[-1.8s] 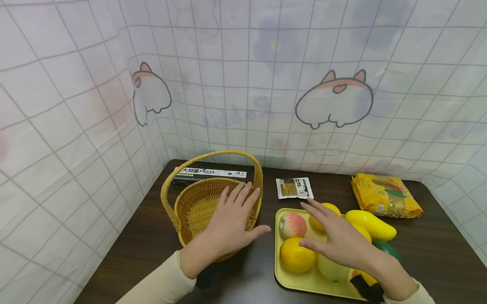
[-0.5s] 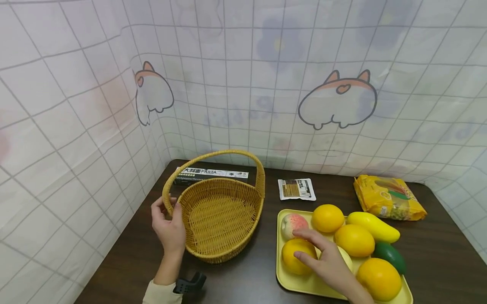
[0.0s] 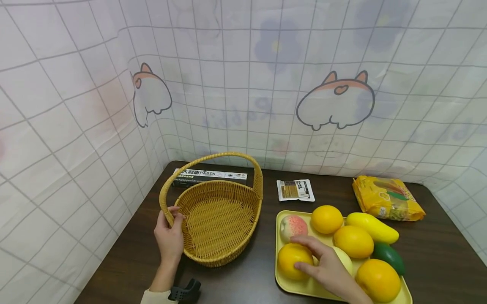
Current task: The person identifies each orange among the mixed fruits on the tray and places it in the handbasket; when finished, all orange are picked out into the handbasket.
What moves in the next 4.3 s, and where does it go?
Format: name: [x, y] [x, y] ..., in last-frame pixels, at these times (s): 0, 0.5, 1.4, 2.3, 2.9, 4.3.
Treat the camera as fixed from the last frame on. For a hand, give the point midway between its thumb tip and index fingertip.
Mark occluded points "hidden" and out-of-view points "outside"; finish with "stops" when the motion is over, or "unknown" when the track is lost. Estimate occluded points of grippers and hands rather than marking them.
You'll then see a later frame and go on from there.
orange: [294, 261] [293, 270] [289, 259] [245, 236] [220, 230] [204, 214]
right hand: [288, 247] [285, 260] [283, 248] [242, 226] [216, 222] [205, 207]

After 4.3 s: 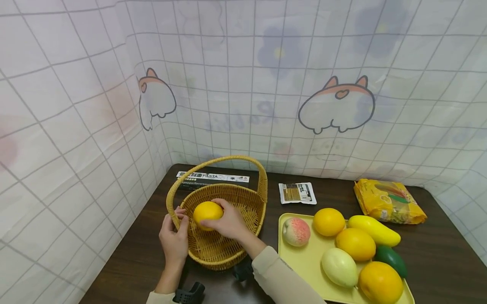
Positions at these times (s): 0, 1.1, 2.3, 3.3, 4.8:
right hand: [208, 209] [206, 216] [253, 221] [347, 232] [379, 260]

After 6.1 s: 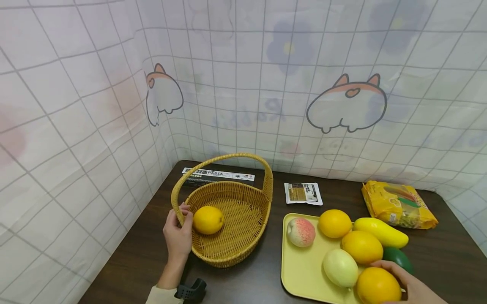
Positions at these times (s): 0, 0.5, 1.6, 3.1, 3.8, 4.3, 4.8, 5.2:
orange: [378, 287] [388, 280] [361, 244] [278, 228] [257, 219] [241, 222] [234, 228] [227, 236]
right hand: [369, 272] [381, 262] [360, 232] [275, 220] [253, 213] [238, 215] [231, 220] [223, 229]

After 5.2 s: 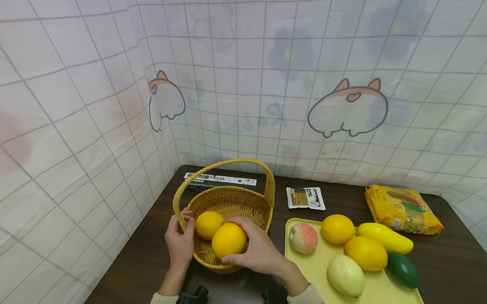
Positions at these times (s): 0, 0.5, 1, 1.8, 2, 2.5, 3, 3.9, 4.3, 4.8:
right hand: [225, 234] [222, 239] [220, 240] [228, 237] [231, 236] [230, 240] [232, 238] [282, 210] [313, 202] [330, 206]

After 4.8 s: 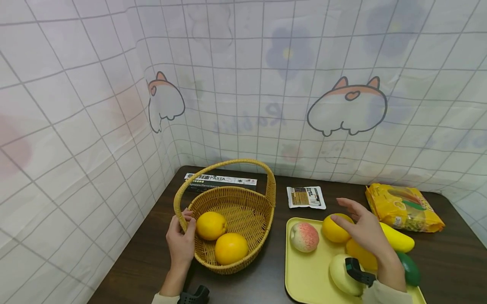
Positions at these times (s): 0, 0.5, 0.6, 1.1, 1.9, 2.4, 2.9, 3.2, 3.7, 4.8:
orange: [337, 228] [337, 228] [337, 228] [332, 227] [328, 230] [329, 230] [331, 226] [329, 217] [319, 212] [264, 226]
right hand: [330, 205] [329, 212] [328, 213] [324, 218] [322, 225] [322, 225] [323, 219] [322, 210] [313, 205] [259, 220]

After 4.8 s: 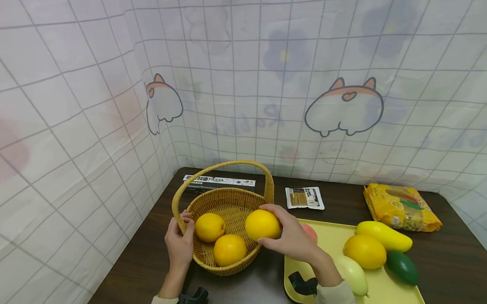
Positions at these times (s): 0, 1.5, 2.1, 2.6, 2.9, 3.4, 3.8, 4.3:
orange: [263, 226] [248, 224] [233, 208] stops
right hand: [257, 221] [244, 220] [247, 219] [250, 216] [252, 216] [261, 216] [275, 221] [309, 224]

